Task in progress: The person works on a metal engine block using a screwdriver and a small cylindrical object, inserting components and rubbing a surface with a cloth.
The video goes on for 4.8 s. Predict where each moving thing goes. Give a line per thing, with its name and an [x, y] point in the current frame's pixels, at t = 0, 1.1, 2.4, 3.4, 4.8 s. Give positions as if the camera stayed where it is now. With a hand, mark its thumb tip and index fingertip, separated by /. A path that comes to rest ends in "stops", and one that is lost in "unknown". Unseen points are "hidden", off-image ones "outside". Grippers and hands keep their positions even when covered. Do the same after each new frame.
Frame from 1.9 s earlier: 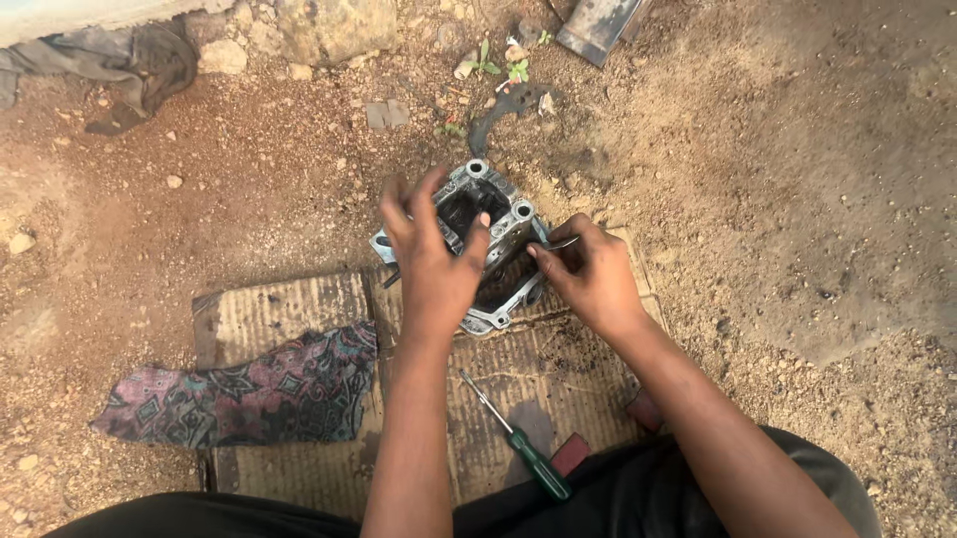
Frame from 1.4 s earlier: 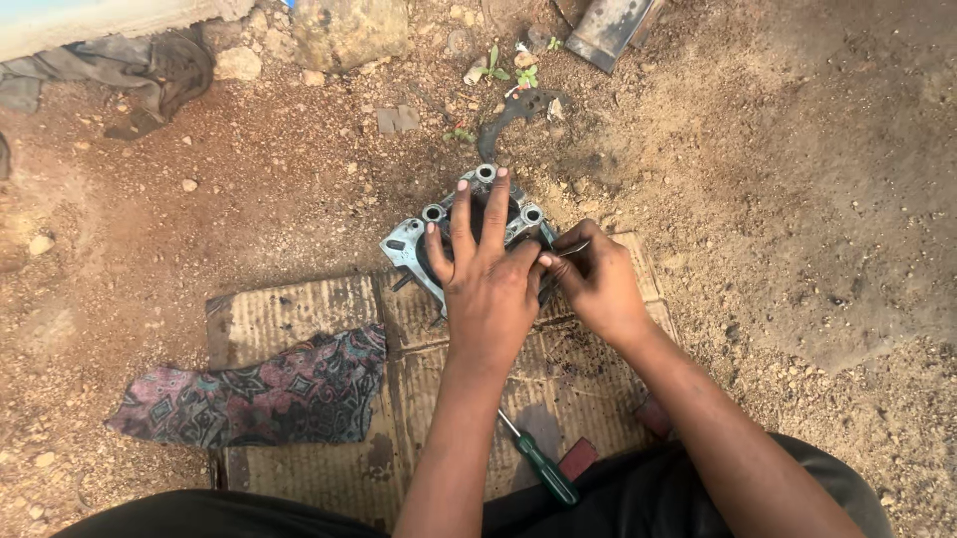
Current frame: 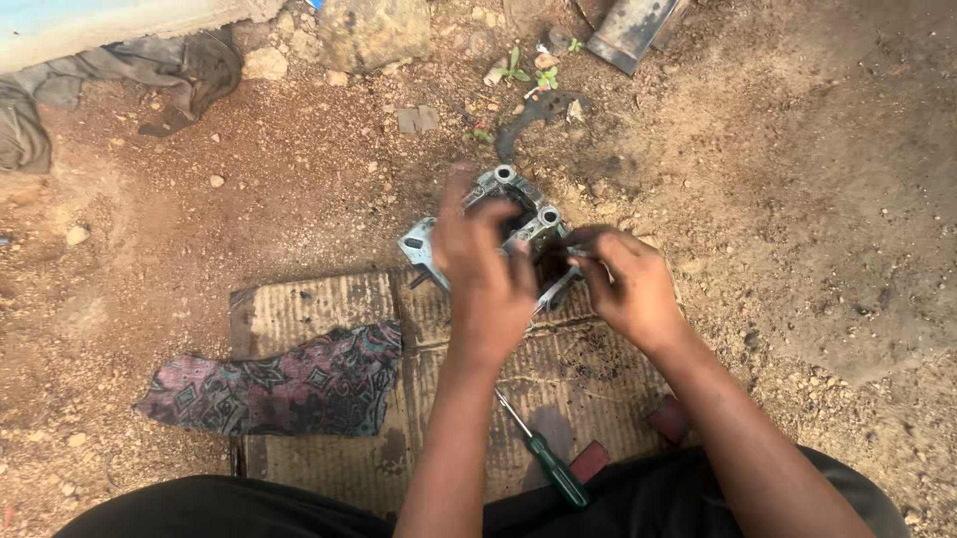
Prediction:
flat metal scraper blade: [571, 251] hidden hidden [554, 280] hidden
left hand: [517, 237]/[502, 199] [460, 220]/[435, 176] [457, 222]/[462, 198] stops
right hand: [581, 260]/[583, 254] [565, 295]/[556, 269] [580, 294]/[552, 265] [580, 330]/[557, 274] [587, 289]/[555, 265]

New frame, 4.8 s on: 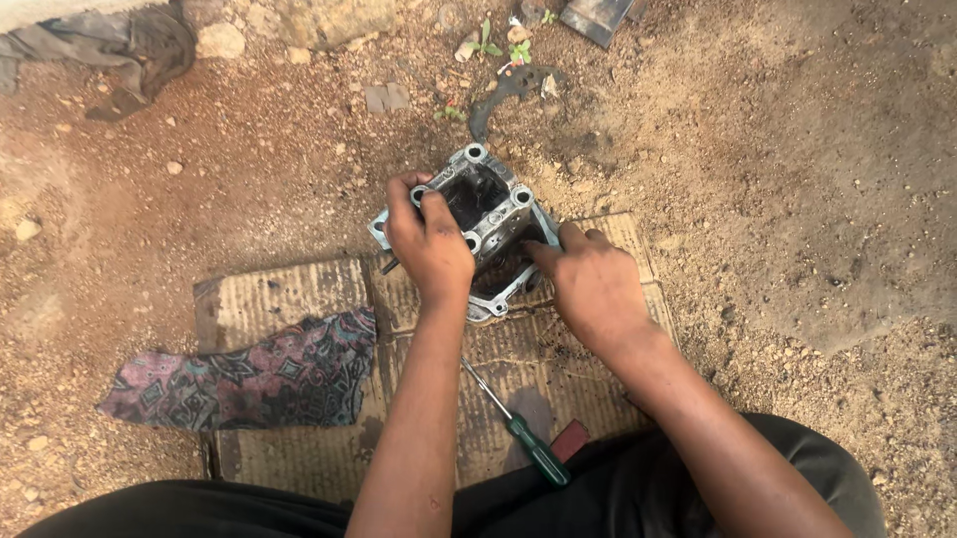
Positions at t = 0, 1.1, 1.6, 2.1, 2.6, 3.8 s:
right hand: [565, 270]/[531, 247] [561, 290]/[528, 249] [551, 315]/[535, 254] [562, 278]/[527, 244] [539, 291]/[532, 251] [563, 296]/[526, 248]

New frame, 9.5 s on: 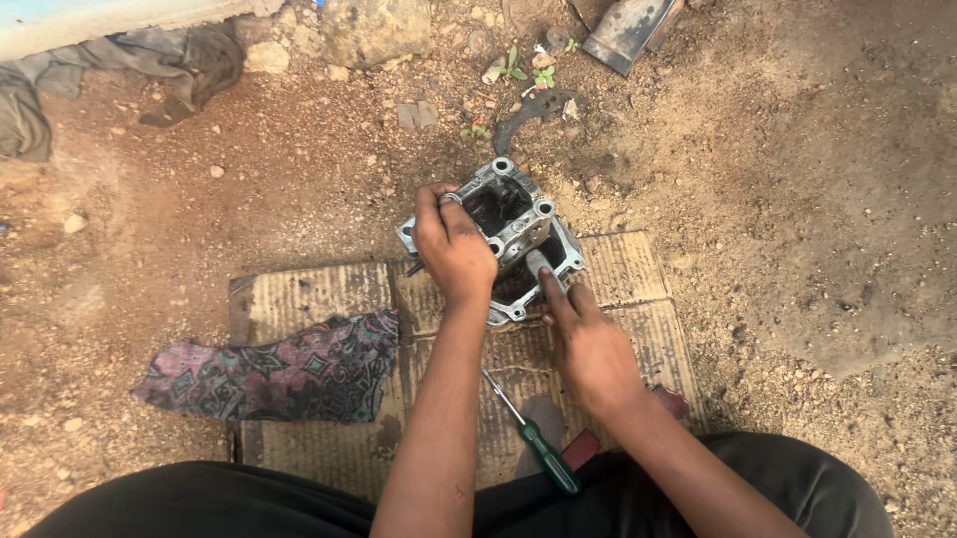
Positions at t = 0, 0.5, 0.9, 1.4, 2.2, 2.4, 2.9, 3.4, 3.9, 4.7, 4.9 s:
right hand: [557, 316]/[547, 266] [568, 311]/[546, 264] [563, 314]/[546, 264] [563, 322]/[549, 261] [591, 291]/[548, 258] [586, 291]/[551, 257] [583, 313]/[553, 256] [572, 288]/[549, 263] [590, 287]/[547, 254] [580, 294]/[549, 256] [581, 295]/[550, 257]

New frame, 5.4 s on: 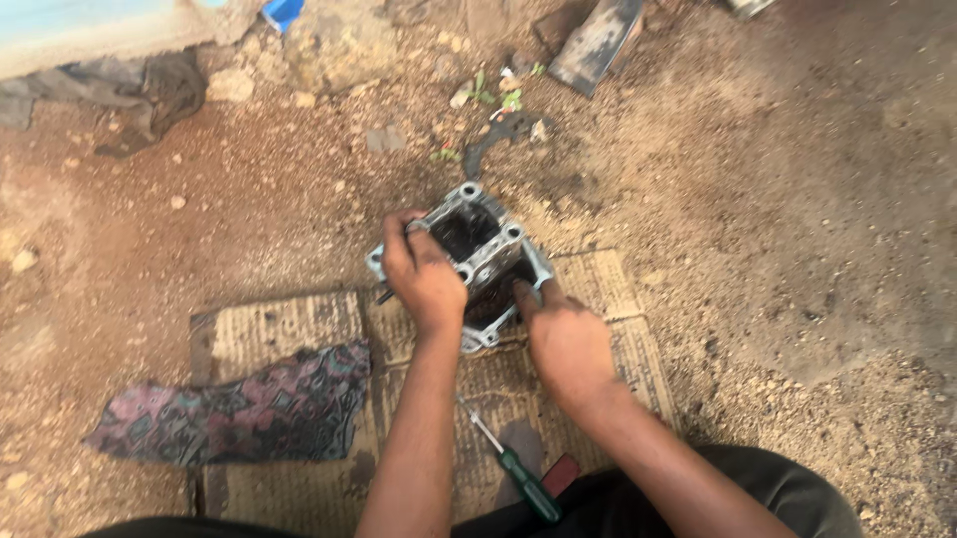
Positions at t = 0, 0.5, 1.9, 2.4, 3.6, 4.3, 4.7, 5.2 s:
left hand: [413, 231]/[425, 214] [408, 236]/[421, 224] [408, 232]/[423, 215] [413, 231]/[422, 215] [420, 231]/[427, 219] [422, 226]/[431, 216] [469, 247]/[451, 205] [460, 237]/[453, 196]
right hand: [547, 324]/[523, 282] [543, 330]/[524, 284] [512, 304]/[513, 280] [521, 296]/[524, 286] [526, 306]/[525, 280] [531, 319]/[530, 293] [552, 322]/[545, 295] [537, 288]/[552, 282]

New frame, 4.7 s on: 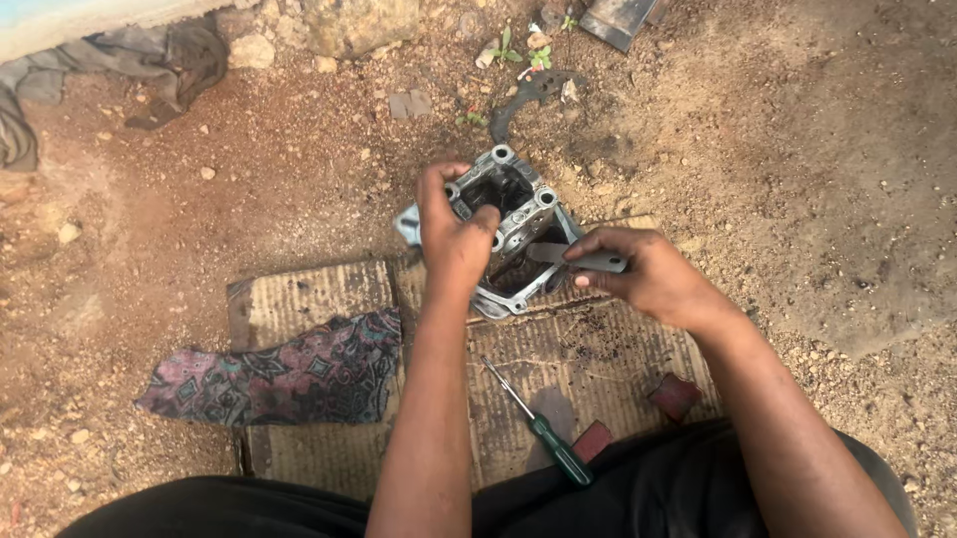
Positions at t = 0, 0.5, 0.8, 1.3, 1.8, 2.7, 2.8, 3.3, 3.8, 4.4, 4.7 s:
left hand: [486, 211]/[467, 167] [477, 201]/[469, 158] [480, 200]/[470, 157] [481, 196]/[471, 154] [482, 191]/[472, 151] [482, 201]/[470, 164] [478, 198]/[466, 160] [480, 196]/[468, 157] [476, 201]/[466, 161] [478, 206]/[469, 167] [475, 198]/[465, 160]
right hand: [573, 286]/[565, 259] [557, 251]/[573, 245] [554, 266]/[559, 255] [551, 264]/[541, 258] [555, 256]/[540, 250] [562, 249]/[541, 254] [553, 259]/[540, 258] [541, 255]/[540, 249] [546, 255]/[541, 253] [547, 260]/[535, 252] [548, 264]/[532, 254]

